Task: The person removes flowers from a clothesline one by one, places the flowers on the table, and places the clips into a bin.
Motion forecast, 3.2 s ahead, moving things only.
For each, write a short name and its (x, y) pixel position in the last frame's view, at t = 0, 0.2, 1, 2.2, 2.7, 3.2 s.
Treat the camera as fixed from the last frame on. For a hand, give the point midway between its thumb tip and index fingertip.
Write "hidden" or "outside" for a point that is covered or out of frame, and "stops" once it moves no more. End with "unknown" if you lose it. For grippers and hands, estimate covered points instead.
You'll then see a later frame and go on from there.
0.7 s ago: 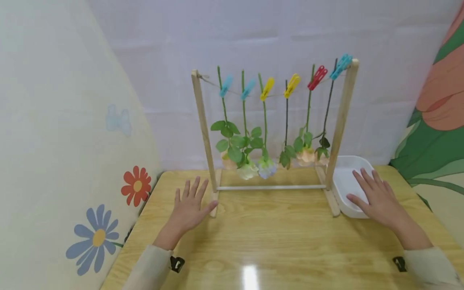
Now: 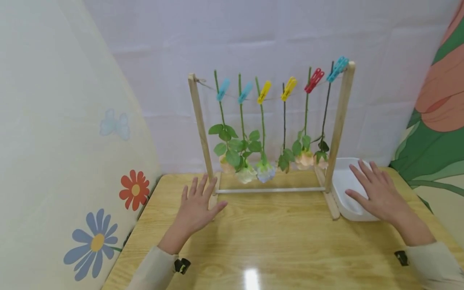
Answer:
left hand: (206, 188) (211, 187) (225, 172) (250, 144) (264, 133) (278, 125)
right hand: (331, 176) (332, 174) (337, 150) (344, 109) (350, 90) (347, 77)

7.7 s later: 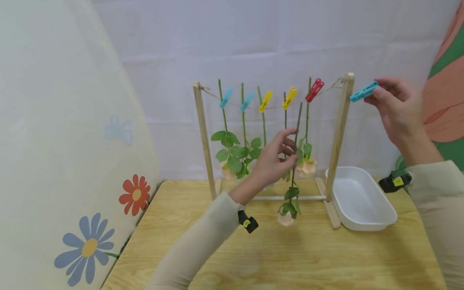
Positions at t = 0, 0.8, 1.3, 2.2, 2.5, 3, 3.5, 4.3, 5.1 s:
blue clothespin: (364, 92) (366, 124) (372, 142) (374, 162) (375, 167) (371, 174) (372, 179) (370, 187) (365, 194)
pale pink rosebud with dark stem: (294, 172) (264, 188) (251, 201) (254, 190) (223, 204) (202, 212) (192, 214) (184, 216) (178, 220)
left hand: (282, 144) (260, 161) (255, 171) (241, 188) (236, 192) (227, 201) (217, 205) (205, 209) (197, 212)
right hand: (355, 88) (358, 118) (363, 137) (365, 157) (365, 161) (362, 169) (362, 174) (359, 182) (348, 188)

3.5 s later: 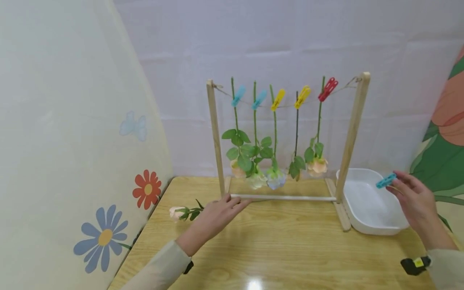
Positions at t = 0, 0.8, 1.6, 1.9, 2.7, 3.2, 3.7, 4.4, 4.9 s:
blue clothespin: (386, 180) (384, 189) (378, 196) (377, 198) (376, 203) (360, 211) stops
pale pink rosebud with dark stem: (203, 209) (195, 211) (188, 215) (185, 216) (184, 216) (192, 212) stops
left hand: (227, 202) (214, 206) (206, 209) (203, 210) (199, 214) (202, 213) (207, 207) (221, 193) (227, 182)
right hand: (375, 176) (372, 184) (359, 190) (361, 192) (360, 194) (358, 191) (351, 183) (351, 164) (348, 149)

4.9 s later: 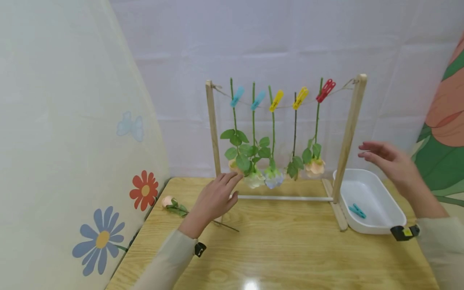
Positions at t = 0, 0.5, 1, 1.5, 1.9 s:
left hand: (225, 182) (234, 173) (243, 162) (253, 153) (264, 145)
right hand: (345, 149) (342, 134) (340, 117) (335, 107) (331, 96)

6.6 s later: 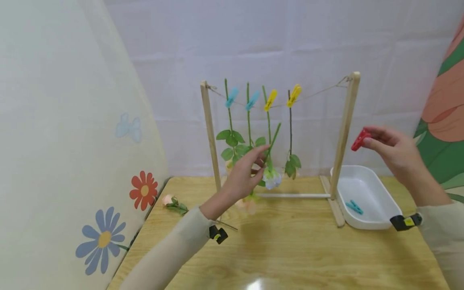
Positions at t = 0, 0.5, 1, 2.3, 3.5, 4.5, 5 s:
red clothespin: (360, 139) (362, 148) (365, 155) (368, 174) (368, 186) (369, 191) (368, 193)
peach rose with green stem: (257, 176) (249, 183) (237, 193) (211, 198) (191, 213) (187, 217) (187, 219)
left hand: (251, 157) (243, 166) (235, 171) (218, 187) (203, 208) (194, 219) (195, 222)
right hand: (344, 136) (346, 145) (350, 152) (353, 170) (351, 182) (353, 187) (349, 190)

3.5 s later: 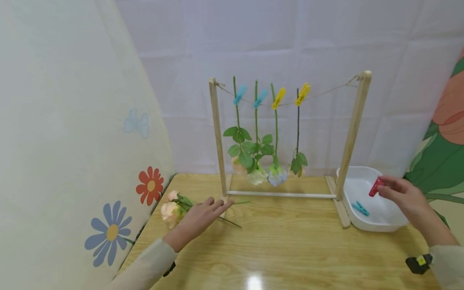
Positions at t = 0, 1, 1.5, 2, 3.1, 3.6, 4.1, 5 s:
red clothespin: (376, 187) (377, 192) (375, 194) (375, 198) (369, 203) stops
peach rose with green stem: (197, 209) (193, 213) (193, 214) stops
left hand: (208, 205) (199, 215) (200, 218) (200, 219) (201, 216) (212, 204) (225, 190) (241, 170)
right hand: (358, 182) (360, 188) (356, 190) (358, 191) (357, 194) (351, 185) (342, 165) (331, 144)

